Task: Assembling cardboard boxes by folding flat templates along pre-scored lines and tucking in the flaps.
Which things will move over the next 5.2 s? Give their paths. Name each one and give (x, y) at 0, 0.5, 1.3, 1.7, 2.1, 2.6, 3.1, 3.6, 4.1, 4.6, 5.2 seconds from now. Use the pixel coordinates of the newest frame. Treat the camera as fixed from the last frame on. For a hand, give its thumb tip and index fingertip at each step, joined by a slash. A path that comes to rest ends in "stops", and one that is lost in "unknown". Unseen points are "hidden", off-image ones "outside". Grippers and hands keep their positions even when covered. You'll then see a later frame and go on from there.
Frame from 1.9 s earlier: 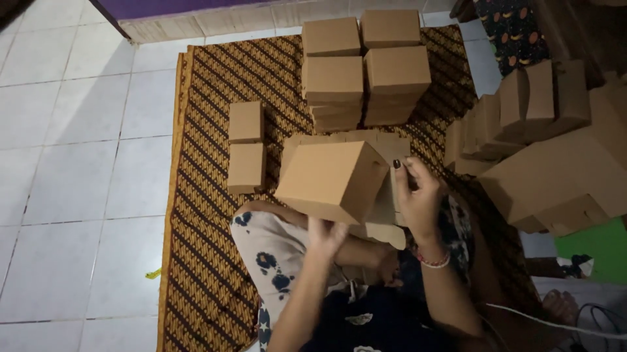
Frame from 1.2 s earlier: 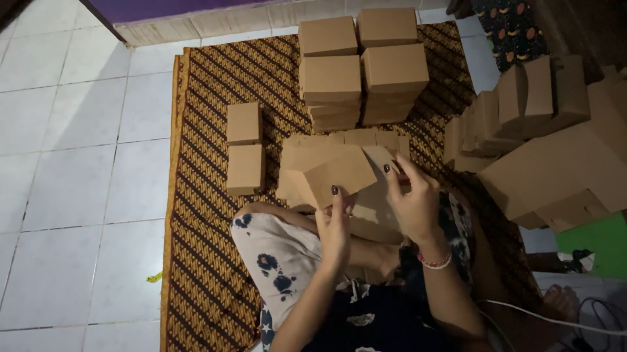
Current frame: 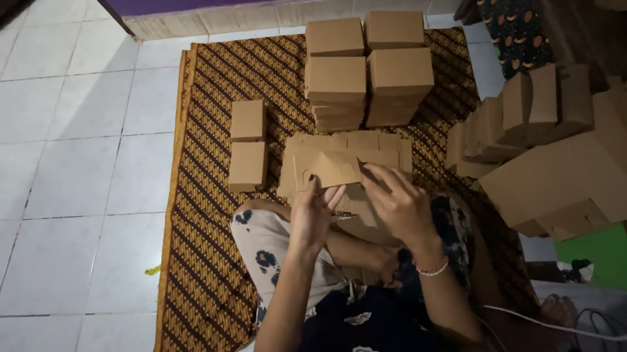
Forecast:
left hand: (313, 180)/(330, 178) (321, 189)/(325, 177) (357, 199)/(330, 169) (367, 203)/(327, 166) (360, 196)/(356, 194) (354, 190)/(356, 188) (353, 184)/(352, 178) (351, 184)/(350, 174) (354, 186)/(351, 176) (362, 187)/(363, 183) (338, 175)/(340, 175)
right hand: (371, 179)/(361, 176) (360, 190)/(376, 188) (365, 183)/(359, 176) (366, 182)/(362, 176) (372, 179)/(365, 174) (372, 177)/(368, 175) (371, 177)/(367, 178) (370, 178)/(367, 178) (366, 180)/(368, 182) (369, 181)/(376, 183) (362, 193)/(355, 172)

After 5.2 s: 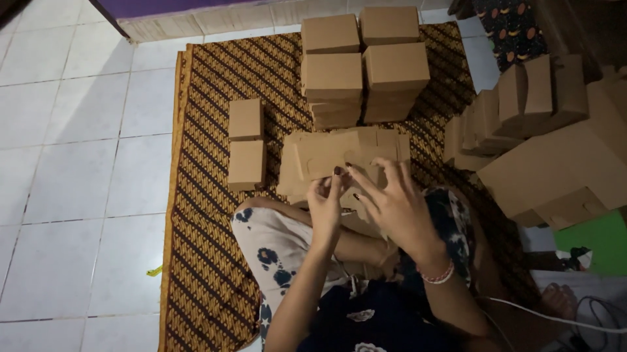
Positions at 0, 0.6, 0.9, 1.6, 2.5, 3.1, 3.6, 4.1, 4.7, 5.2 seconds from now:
brown cardboard box: (331, 164) (315, 160) (312, 162) (343, 184) (341, 189) (333, 182) (334, 182) (340, 179) stops
left hand: (338, 174)/(340, 173) (314, 168)/(322, 171) (309, 169)/(317, 174) (337, 185)/(331, 182) (380, 196)/(387, 194) (369, 185)/(377, 179) (367, 188)/(373, 182) (371, 187)/(376, 182) (371, 186)/(373, 179) (371, 189)/(370, 181)
right hand: (362, 191)/(354, 170) (365, 197)/(371, 183) (376, 195)/(377, 193) (383, 175)/(382, 177) (387, 171)/(385, 170) (382, 172)/(380, 171) (379, 174)/(384, 176) (378, 183)/(385, 181) (382, 172)/(382, 170) (374, 178)/(386, 175)

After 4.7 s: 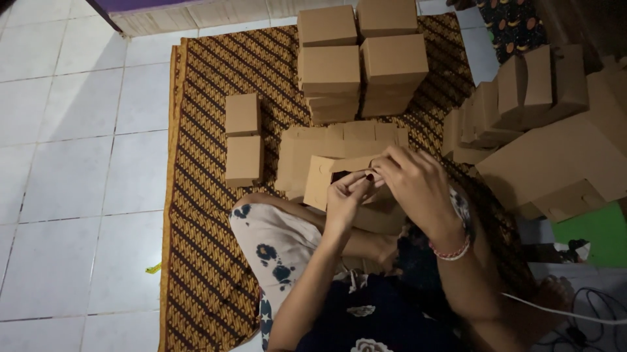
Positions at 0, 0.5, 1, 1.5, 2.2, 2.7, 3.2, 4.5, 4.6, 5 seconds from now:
brown cardboard box: (341, 176) (338, 176) (340, 175) (336, 173) (351, 171) (359, 171) (353, 180) (349, 165) (346, 167) (342, 169)
left hand: (370, 180)/(371, 173) (370, 183)/(369, 175) (370, 186)/(372, 178) (362, 174)/(365, 175) (319, 165)/(313, 175) (307, 170)/(308, 165) (288, 169)/(312, 169) (358, 176)/(353, 162) stops
right hand: (381, 166)/(381, 164) (373, 171)/(385, 168) (377, 176)/(387, 171) (373, 173)/(379, 172) (411, 163)/(411, 141) (405, 155)/(410, 139) (397, 161)/(400, 151) (381, 158)/(387, 159) stops

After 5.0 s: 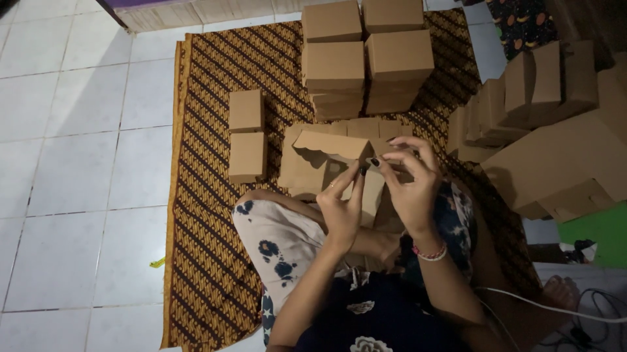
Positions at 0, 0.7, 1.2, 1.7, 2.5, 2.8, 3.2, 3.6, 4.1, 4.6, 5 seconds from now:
brown cardboard box: (340, 166) (341, 166) (339, 167) (338, 166) (339, 166) (344, 162) (367, 165) (362, 157) (365, 157) (353, 161) (347, 173)
left hand: (361, 174)/(356, 160) (360, 175)/(355, 160) (361, 173)/(356, 159) (360, 175)/(353, 157) (359, 177)/(352, 153) (375, 179)/(375, 155) (303, 176)/(298, 160) (284, 181)/(303, 163) (288, 175)/(312, 161) (283, 179)/(308, 168) (300, 170)/(323, 163)
right hand: (378, 156)/(382, 157) (375, 157)/(381, 159) (370, 159)/(375, 160) (373, 158)/(377, 161) (362, 166)/(363, 157) (378, 169)/(382, 124) (422, 147)/(429, 117) (428, 142)/(443, 120) (429, 146)/(439, 120) (420, 164)/(418, 142) (390, 180)/(386, 162)

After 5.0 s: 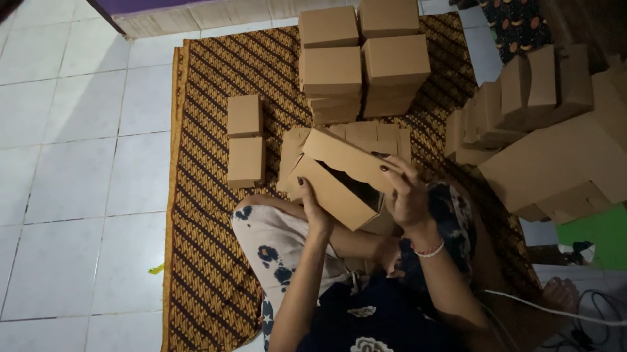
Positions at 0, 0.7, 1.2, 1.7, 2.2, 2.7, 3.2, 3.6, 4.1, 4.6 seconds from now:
brown cardboard box: (345, 178) (329, 178) (326, 172) (345, 175) (347, 176) (407, 124) outside (394, 1) (389, 4) outside
left hand: (298, 175)/(321, 168) (288, 172)/(305, 160) (294, 184)/(308, 168) (309, 185)/(301, 163) (331, 200)/(305, 173) (351, 224)/(347, 206) (350, 224)/(345, 217) stops
right hand: (387, 185)/(383, 168) (378, 181)/(357, 166) (356, 210)/(349, 177) (383, 199)/(373, 194) (380, 197)/(389, 175) (440, 140)/(448, 132) (444, 0)/outside (426, 2)/outside (424, 6)/(422, 4) (430, 3)/outside

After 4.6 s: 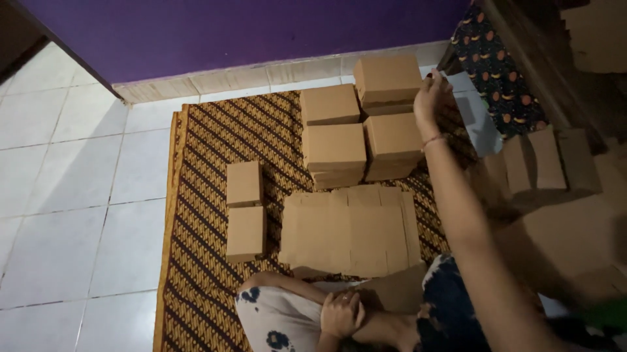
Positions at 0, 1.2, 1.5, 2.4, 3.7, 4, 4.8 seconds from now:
flat cardboard box template: (348, 232) (351, 230) (349, 232) (353, 232) (399, 298) (407, 303) (393, 304)
left hand: (360, 302)/(356, 293) (368, 313)/(361, 298) (371, 314)/(363, 298) (370, 308)/(364, 292) (395, 319)/(420, 307) (409, 309)/(433, 301) (416, 298)/(396, 293)
right hand: (428, 78)/(430, 68) (391, 237)/(408, 233) (395, 231)/(403, 229) (411, 237)/(414, 223) (417, 275)/(426, 248) (438, 275)/(429, 270) (426, 281)/(421, 277)

